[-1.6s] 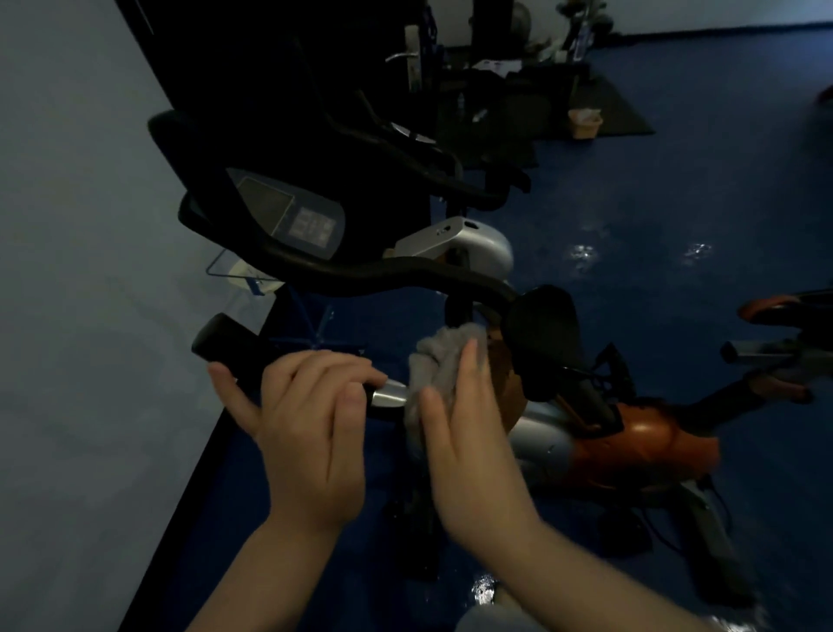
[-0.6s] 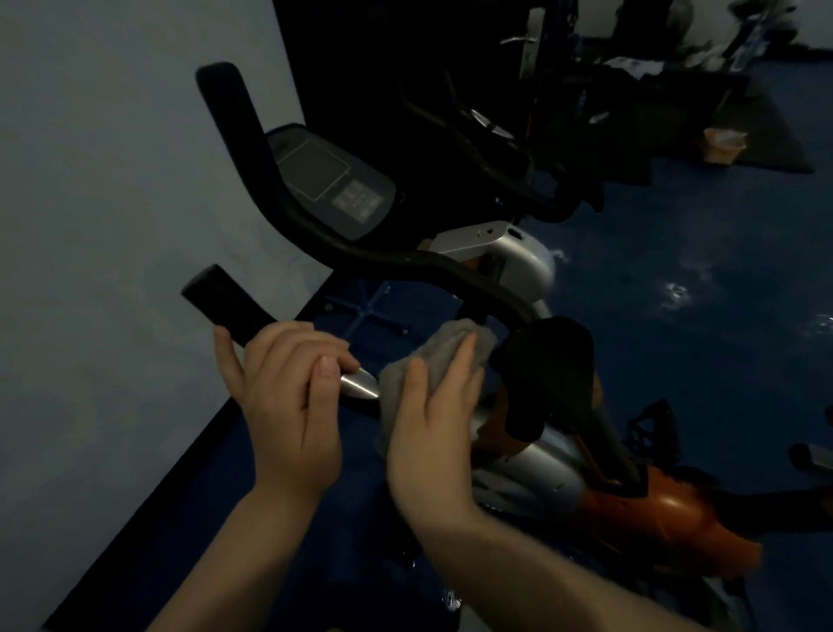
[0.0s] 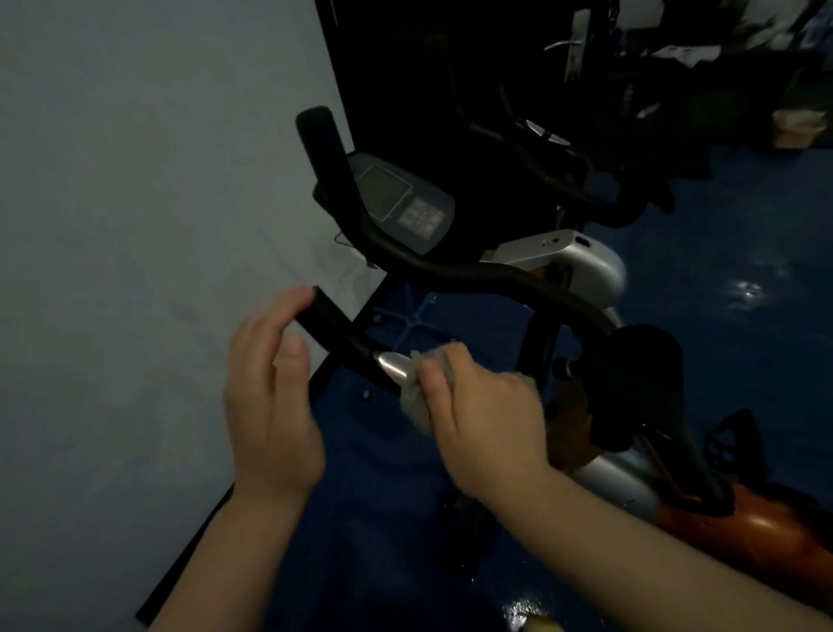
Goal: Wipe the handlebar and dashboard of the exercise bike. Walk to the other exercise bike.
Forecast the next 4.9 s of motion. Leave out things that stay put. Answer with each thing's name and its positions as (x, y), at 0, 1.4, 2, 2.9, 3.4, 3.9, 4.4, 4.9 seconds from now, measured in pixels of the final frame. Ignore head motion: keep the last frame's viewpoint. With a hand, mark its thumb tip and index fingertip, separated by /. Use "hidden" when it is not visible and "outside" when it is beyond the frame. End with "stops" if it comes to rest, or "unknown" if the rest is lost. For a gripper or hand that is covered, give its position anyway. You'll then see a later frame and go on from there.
gray cleaning cloth: (429, 388) outside outside outside outside outside outside outside
left hand: (281, 333)/(303, 290) outside/(663, 571) outside outside outside outside outside outside
right hand: (416, 374)/(417, 351) outside outside outside outside outside outside outside

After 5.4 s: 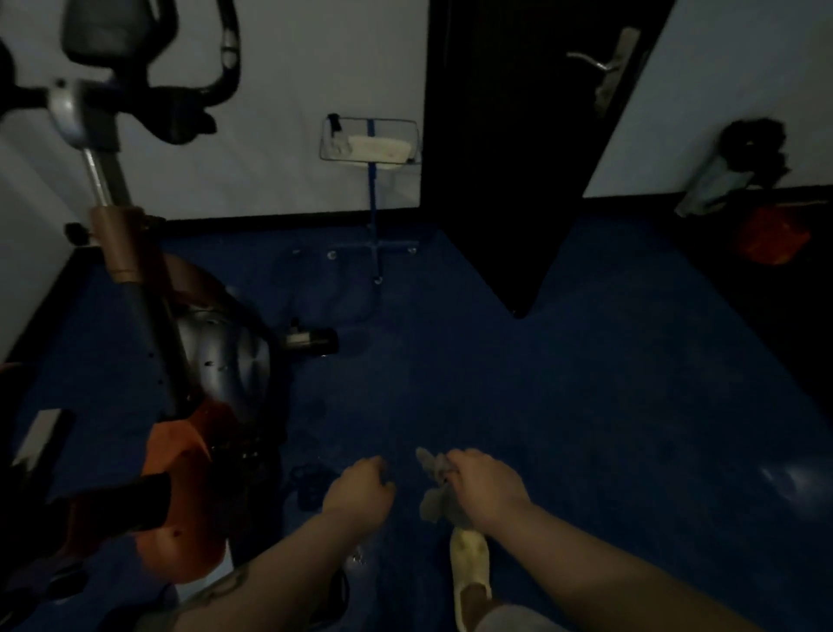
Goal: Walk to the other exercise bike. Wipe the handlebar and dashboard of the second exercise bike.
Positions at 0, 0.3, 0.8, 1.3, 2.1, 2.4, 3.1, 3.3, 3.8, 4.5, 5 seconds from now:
gray cleaning cloth: (439, 487) (428, 400) (341, 311) (263, 222) (175, 117) (167, 109) (158, 93) (153, 92) (161, 101) (170, 95) (156, 81)
left hand: (390, 482)/(390, 474) (395, 402)/(390, 400) (299, 323)/(296, 324) (243, 242)/(237, 241) (140, 121)/(139, 100) (137, 120)/(140, 103) (121, 95)/(137, 91) (121, 99)/(137, 96) (116, 94)/(138, 92) (136, 105)/(142, 97) (130, 88)/(144, 93)
right hand: (453, 473)/(449, 468) (435, 382)/(434, 386) (339, 290)/(345, 301) (264, 210)/(265, 219) (185, 145)/(167, 126) (179, 136)/(161, 122) (145, 109)/(151, 104) (138, 96)/(143, 90) (164, 124)/(157, 109) (159, 106)/(159, 98) (149, 73)/(151, 82)

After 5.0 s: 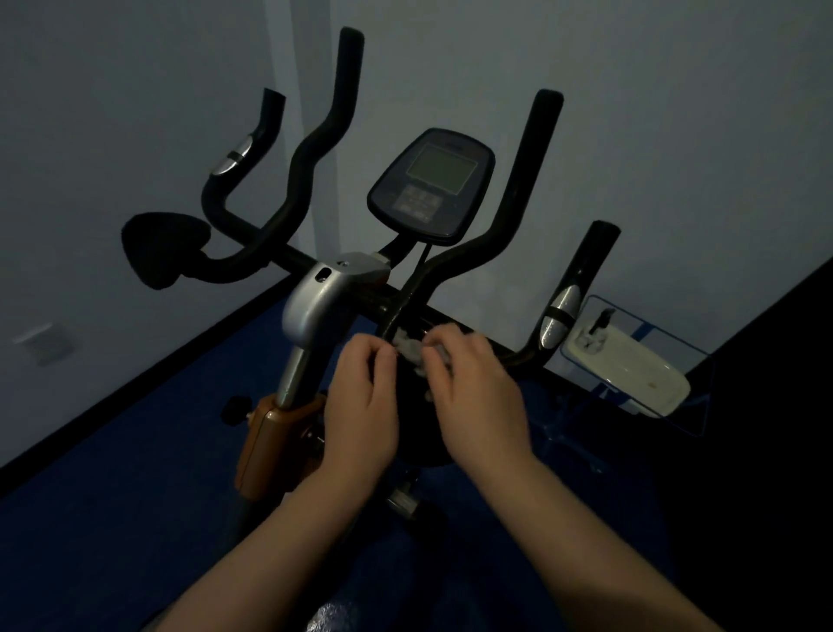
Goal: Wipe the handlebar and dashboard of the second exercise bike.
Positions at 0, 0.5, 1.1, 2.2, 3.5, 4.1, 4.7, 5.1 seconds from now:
gray cleaning cloth: (427, 356) (467, 396) (440, 335) (565, 262) (597, 227) (547, 323) (447, 335) (447, 335)
left hand: (386, 346)/(400, 362) (388, 348)/(400, 363) (404, 330)/(406, 349) (493, 321)/(481, 342) (496, 319)/(479, 331) (415, 323)/(414, 332) (387, 337)/(397, 344) (392, 338)/(403, 342)
right hand: (425, 348)/(421, 346) (470, 372)/(466, 365) (426, 351)/(426, 329) (564, 268)/(572, 269) (620, 226)/(611, 212) (533, 366)/(516, 343) (434, 346)/(437, 323) (440, 347)/(435, 322)

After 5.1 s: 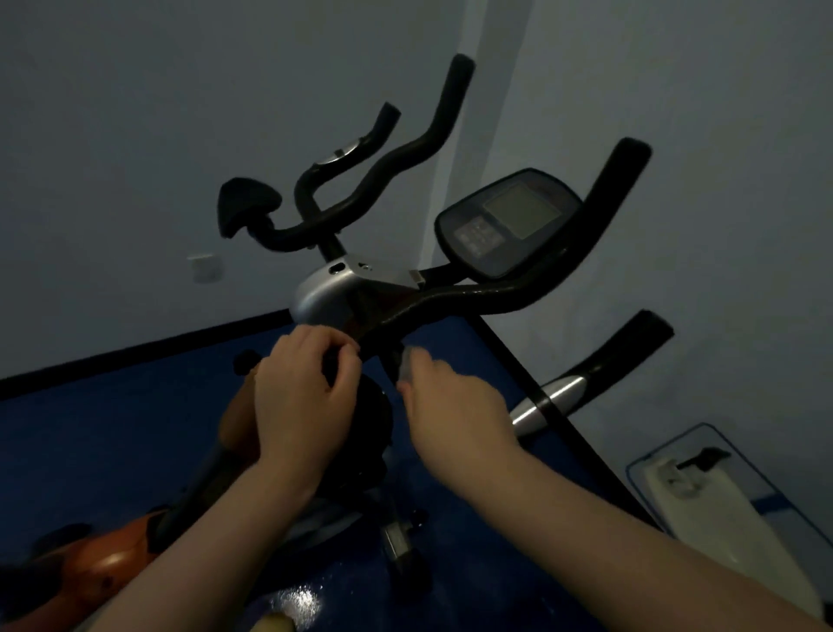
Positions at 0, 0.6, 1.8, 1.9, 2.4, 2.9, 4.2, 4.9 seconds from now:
gray cleaning cloth: (416, 371) (575, 352) (540, 363) (506, 401) (406, 390) (405, 310) (460, 296) (465, 272)
left hand: (346, 346)/(355, 355) (464, 376)/(457, 385) (422, 334)/(424, 347) (382, 339)/(389, 345) (334, 355)/(329, 349) (331, 359)/(331, 353) (330, 360)/(328, 363) (381, 266)/(393, 278)
right hand: (399, 380)/(413, 353) (557, 364)/(560, 361) (530, 370)/(520, 338) (440, 406)/(438, 390) (398, 383)/(403, 350) (371, 322)/(382, 306) (427, 268)/(447, 269) (427, 274)/(445, 278)

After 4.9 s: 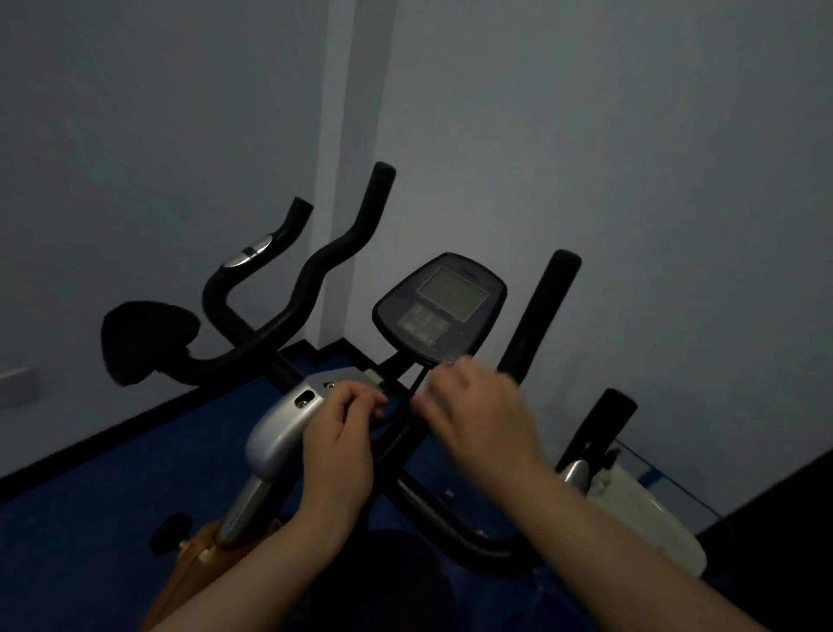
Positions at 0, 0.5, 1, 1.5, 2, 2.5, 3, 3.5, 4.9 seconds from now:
gray cleaning cloth: (458, 383) (464, 388) (543, 323) (535, 340) (534, 320) (568, 268) (562, 302) (542, 312) (429, 409)
left hand: (372, 395)/(388, 405) (350, 398)/(371, 413) (452, 381)/(456, 392) (477, 362)/(468, 386) (467, 361)/(472, 379) (469, 362)/(473, 383) (470, 360)/(472, 382) (469, 364)/(468, 382) (372, 483)/(379, 474)
right hand: (422, 392)/(435, 391) (455, 345)/(473, 352) (557, 300)/(562, 284) (536, 327)/(529, 316) (529, 322)/(520, 313) (550, 233)/(559, 236) (604, 250)/(594, 250) (557, 283)/(573, 277) (405, 410)/(407, 402)

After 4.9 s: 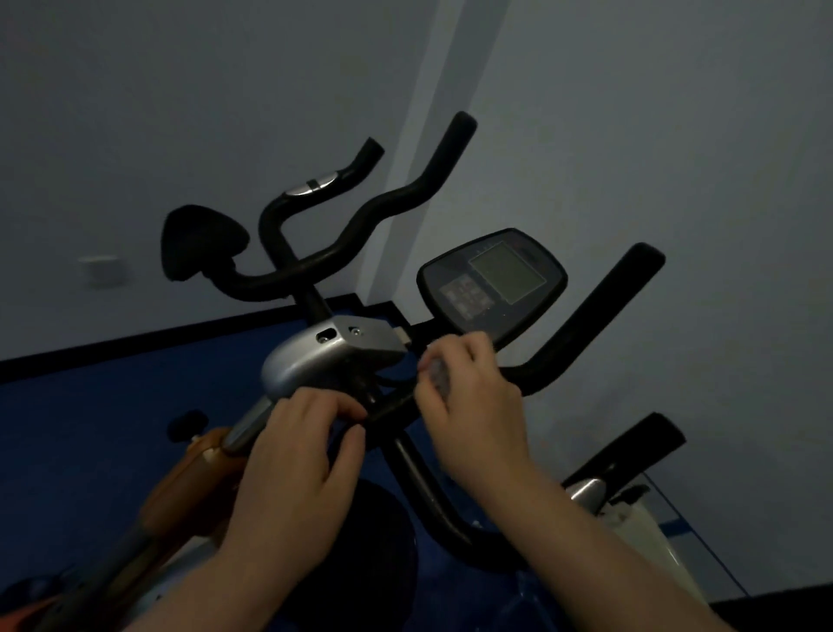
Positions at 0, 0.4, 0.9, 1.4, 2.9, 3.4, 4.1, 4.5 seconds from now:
gray cleaning cloth: (445, 378) (370, 405) (389, 377) (372, 374) (320, 319) (289, 325) (374, 326) (394, 352)
left hand: (366, 432)/(375, 426) (320, 419)/(335, 422) (293, 411)/(308, 428) (334, 419)/(339, 433) (336, 429)/(341, 438) (334, 431)/(339, 440) (290, 323)/(299, 334) (377, 296)/(375, 305)
right hand: (420, 372)/(424, 364) (332, 406)/(338, 402) (357, 383)/(355, 382) (363, 384)/(344, 366) (319, 355)/(278, 322) (286, 353)/(255, 331) (341, 341)/(340, 328) (382, 335)/(382, 345)

